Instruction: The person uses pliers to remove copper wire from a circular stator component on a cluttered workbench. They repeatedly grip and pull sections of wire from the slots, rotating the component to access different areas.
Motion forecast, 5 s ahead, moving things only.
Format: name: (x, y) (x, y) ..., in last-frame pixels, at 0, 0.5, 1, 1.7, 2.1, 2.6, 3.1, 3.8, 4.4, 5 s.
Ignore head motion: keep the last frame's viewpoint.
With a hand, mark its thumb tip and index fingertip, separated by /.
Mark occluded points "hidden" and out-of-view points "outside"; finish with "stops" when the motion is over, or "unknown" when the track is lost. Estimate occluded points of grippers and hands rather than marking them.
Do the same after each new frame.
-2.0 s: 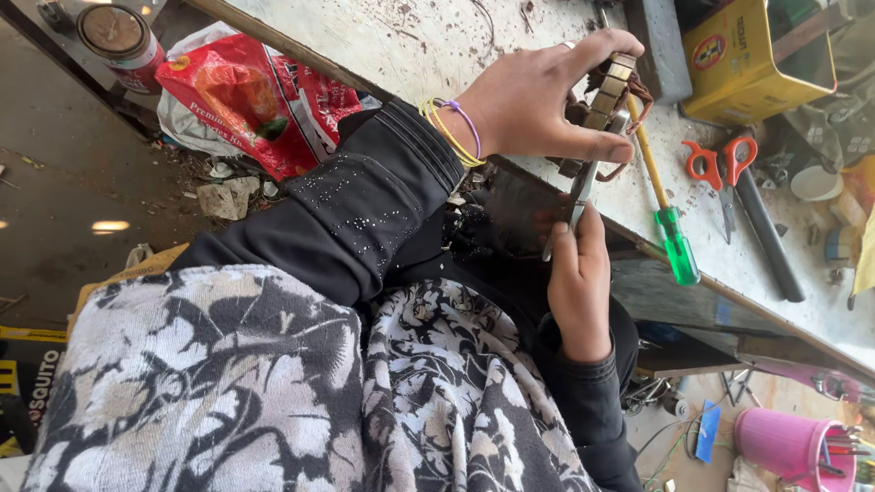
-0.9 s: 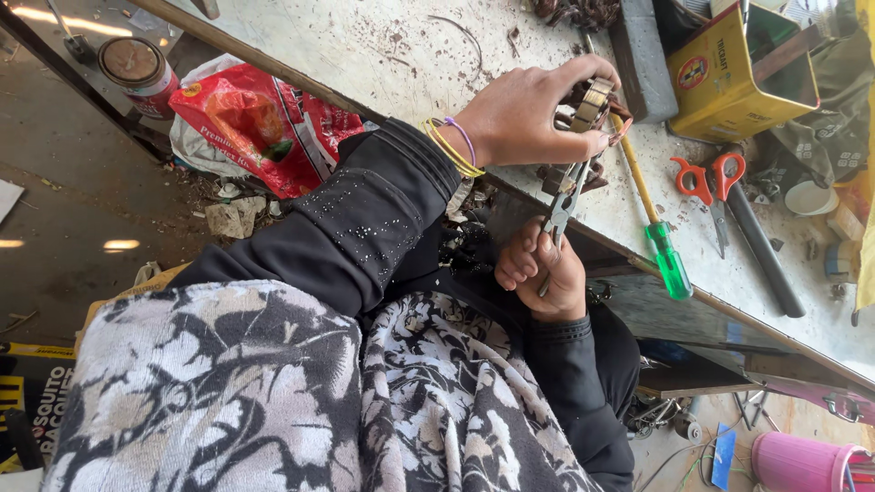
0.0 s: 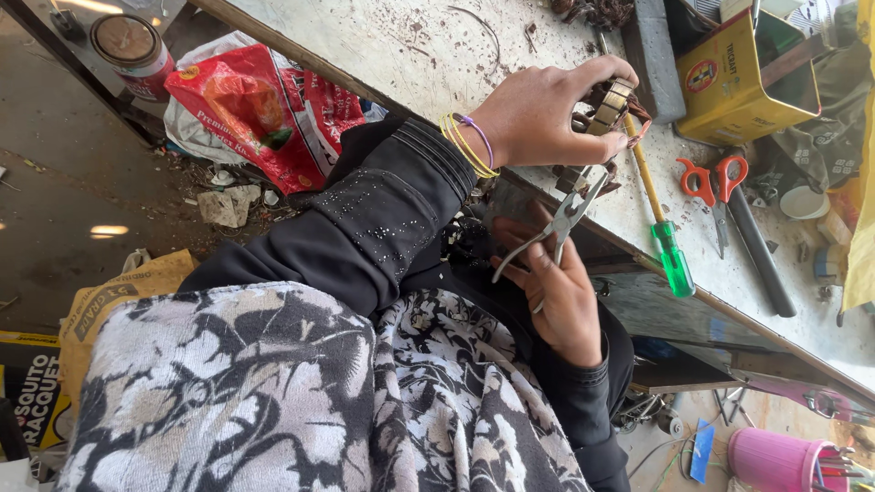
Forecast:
metal needle-nose pliers: (561, 223) (581, 192) (594, 186) (599, 221) (583, 233) (549, 206) (558, 189) (620, 159) (664, 157) (660, 184)
round slotted stator with copper wire: (596, 131) (621, 97) (634, 91) (625, 132) (611, 141) (580, 108) (584, 86) (617, 68) (645, 69) (650, 80)
left hand: (610, 145)/(625, 80) (639, 109)/(652, 45) (656, 99)/(665, 39) (644, 151)/(652, 75) (631, 158)/(642, 86) (597, 121)/(608, 49) (600, 99)/(607, 27) (641, 84)/(637, 12) (666, 84)/(655, 10) (670, 94)/(664, 17)
right hand: (537, 246)/(534, 205) (555, 212)/(562, 177) (574, 205)/(584, 169) (584, 244)/(570, 247) (583, 259)/(562, 276) (529, 225)/(515, 221) (523, 207)/(566, 204) (606, 189)/(640, 159) (666, 187)/(692, 152) (651, 199)/(671, 212)

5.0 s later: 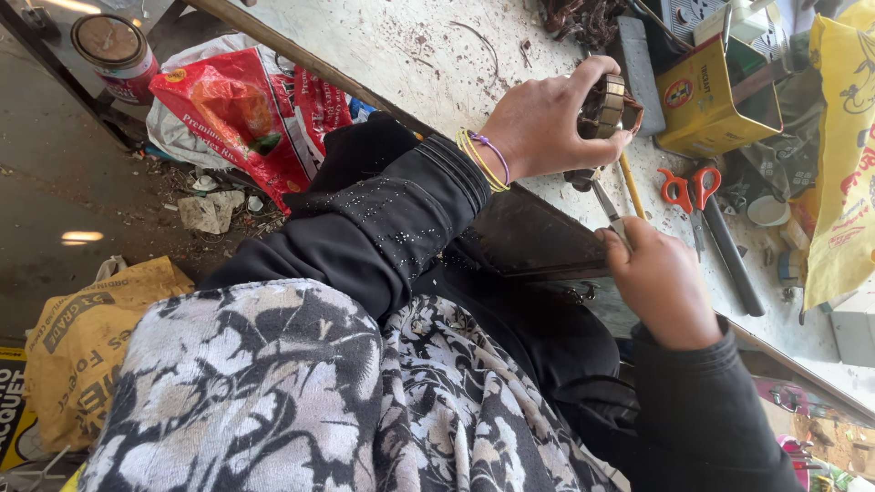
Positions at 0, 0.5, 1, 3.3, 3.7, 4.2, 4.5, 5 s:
metal needle-nose pliers: (612, 219) (576, 234) (615, 242) (680, 297) (668, 305) (659, 304) (649, 299) (626, 297)
round slotted stator with copper wire: (599, 123) (597, 132) (606, 99) (536, 66) (604, 56) (626, 98) (625, 108) (617, 116)
left hand: (617, 138)/(610, 65) (619, 144)/(617, 82) (652, 60)/outside (551, 38)/(539, 33) (612, 75)/(596, 48) (653, 113)/(645, 53) (642, 102)/(626, 59) (634, 94)/(616, 99)
right hand: (605, 234)/(624, 245) (581, 247)/(558, 262) (611, 252)/(587, 247) (673, 305)/(651, 284) (661, 314)/(639, 291) (653, 312)/(631, 290) (639, 309)/(619, 289) (620, 309)/(599, 288)

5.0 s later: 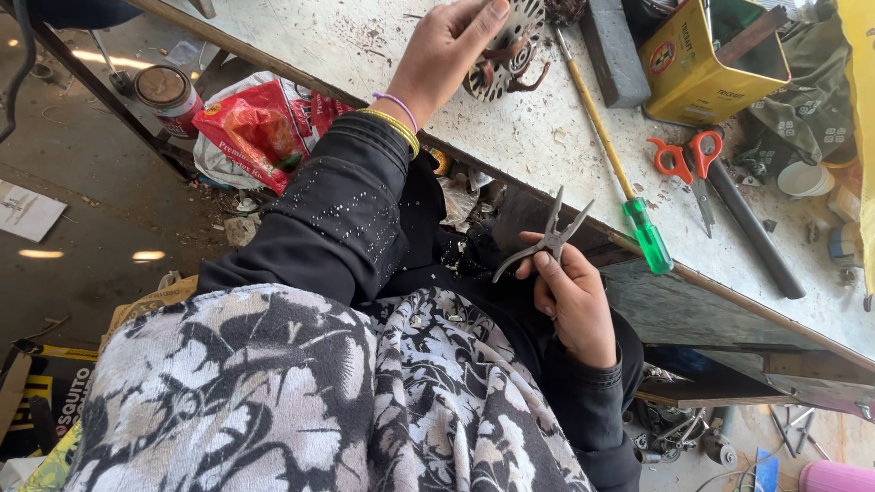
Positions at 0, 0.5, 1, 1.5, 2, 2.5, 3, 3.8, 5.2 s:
metal needle-nose pliers: (551, 243) (530, 232) (518, 224) (514, 222) (487, 225) (487, 146) (465, 75) (439, 66) (445, 98)
round slotted stator with copper wire: (503, 48) (519, 62) (516, 60) (514, 60) (498, 53) (490, 27) (471, 2) outside (453, 27)
left hand: (500, 16)/(509, 35) (517, 60)/(522, 53) (522, 73)/(518, 31) (530, 47)/(524, 43) (518, 39)/(512, 43) (508, 11)/(509, 19) outside outside outside/(474, 21)
right hand: (542, 254)/(525, 237) (524, 245)/(503, 230) (513, 237)/(493, 223) (510, 234)/(491, 222) (487, 234)/(462, 228) (490, 157)/(461, 165) (475, 82)/(447, 104) (459, 72)/(421, 95) (433, 116)/(454, 129)

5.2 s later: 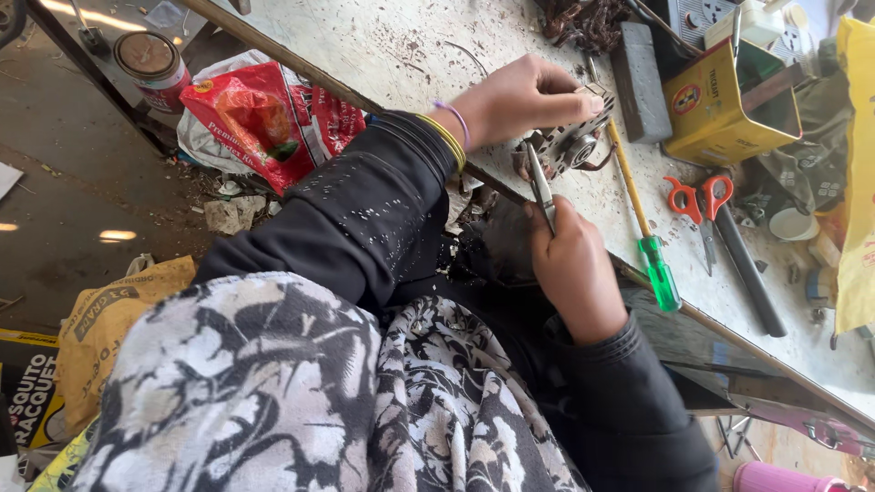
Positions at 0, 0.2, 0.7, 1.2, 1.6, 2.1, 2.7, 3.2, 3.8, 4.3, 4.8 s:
metal needle-nose pliers: (541, 191) (544, 210) (540, 206) (538, 210) (542, 215) (539, 221) (572, 239) (590, 231) (614, 214) (627, 195) (637, 172)
round slotted stator with copper wire: (566, 134) (575, 150) (577, 143) (582, 156) (577, 149) (565, 148) (594, 168) (597, 166) (569, 168) (573, 153) (583, 152)
left hand: (595, 107)/(574, 118) (588, 136)/(585, 110) (599, 66)/(569, 84) (657, 163)/(605, 119) (638, 112)/(602, 123) (585, 85)/(563, 116) (622, 120)/(595, 124) (676, 160)/(652, 121) (630, 115)/(615, 114) (630, 127)/(609, 119) (610, 127)/(598, 122)
right hand: (531, 209)/(545, 219) (540, 231)/(560, 236) (535, 228)/(550, 226) (516, 227)/(516, 241) (541, 234)/(523, 259) (517, 251)/(522, 234) (537, 247)/(590, 243) (586, 253)/(607, 232) (611, 231)/(640, 207) (627, 213)/(655, 181) (627, 200)/(654, 176)

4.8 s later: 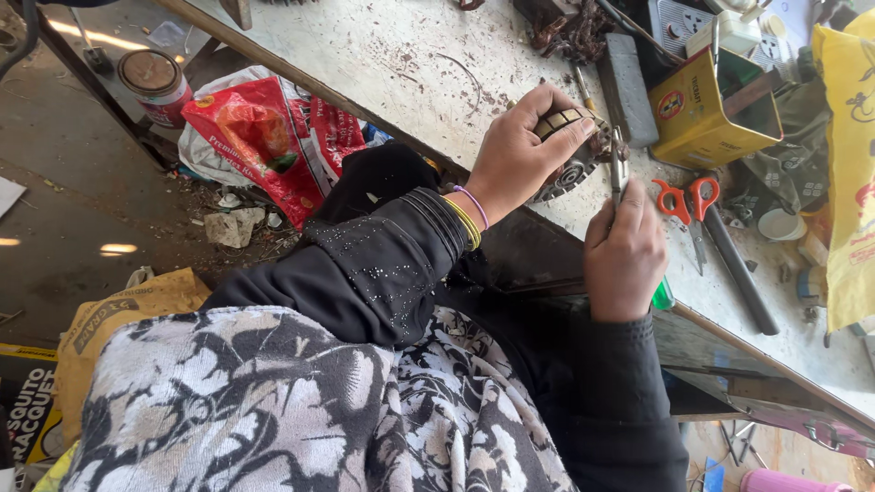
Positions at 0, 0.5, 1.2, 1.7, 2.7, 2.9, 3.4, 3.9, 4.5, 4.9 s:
metal needle-nose pliers: (618, 172) (613, 194) (595, 206) (597, 199) (601, 211) (599, 216) (611, 197) (599, 193) (590, 206) (595, 199)
round slotted stator with copper wire: (562, 153) (561, 155) (549, 158) (543, 166) (553, 166) (548, 167) (556, 165) (557, 166) (552, 176) (541, 176)
left hand: (587, 127)/(576, 122) (586, 123)/(576, 122) (573, 116)/(567, 117) (626, 119)/(591, 133) (650, 116)/(616, 112) (618, 147)/(627, 127) (629, 133)/(596, 137) (611, 130)/(586, 138) (596, 138)/(582, 139) (598, 140)/(578, 147)
right hand: (610, 201)/(635, 176) (605, 208)/(588, 218) (563, 234)/(568, 216) (559, 227)/(581, 205) (571, 227)/(597, 214) (581, 227)/(612, 210) (592, 202)/(618, 198) (584, 206)/(565, 219) (570, 220)/(556, 230) (570, 219)/(587, 228)

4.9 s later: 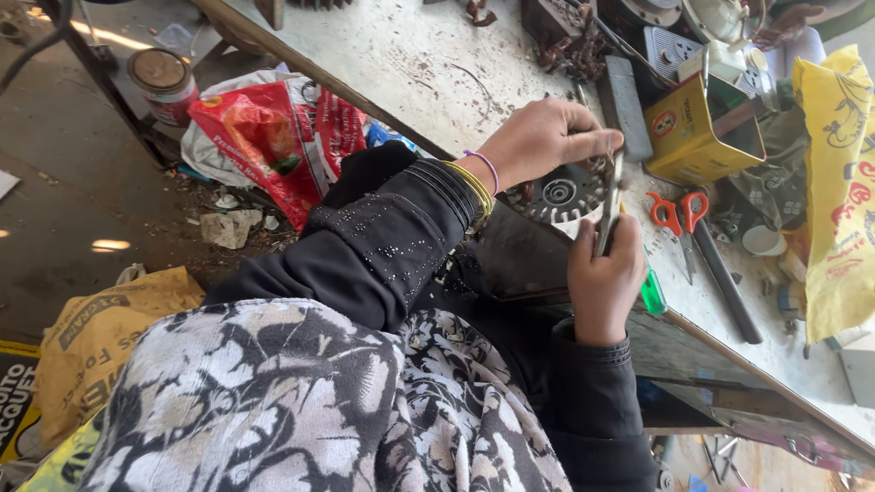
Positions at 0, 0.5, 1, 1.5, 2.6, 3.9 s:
metal needle-nose pliers: (610, 205) (598, 248) (611, 209) (606, 199) (609, 176) (661, 182)
round slotted stator with copper wire: (558, 182) (558, 202) (592, 153) (593, 145) (582, 144) (602, 135)
left hand: (619, 147)/(596, 155) (633, 205)/(602, 188) (669, 151)/(645, 149) (675, 120)/(654, 137) (660, 125)/(634, 139) (672, 120)/(651, 119)
right hand: (585, 223)/(601, 232) (557, 279)/(577, 264) (601, 245)/(582, 211) (618, 217)/(579, 196) (593, 199)/(577, 198) (648, 206)/(663, 196)

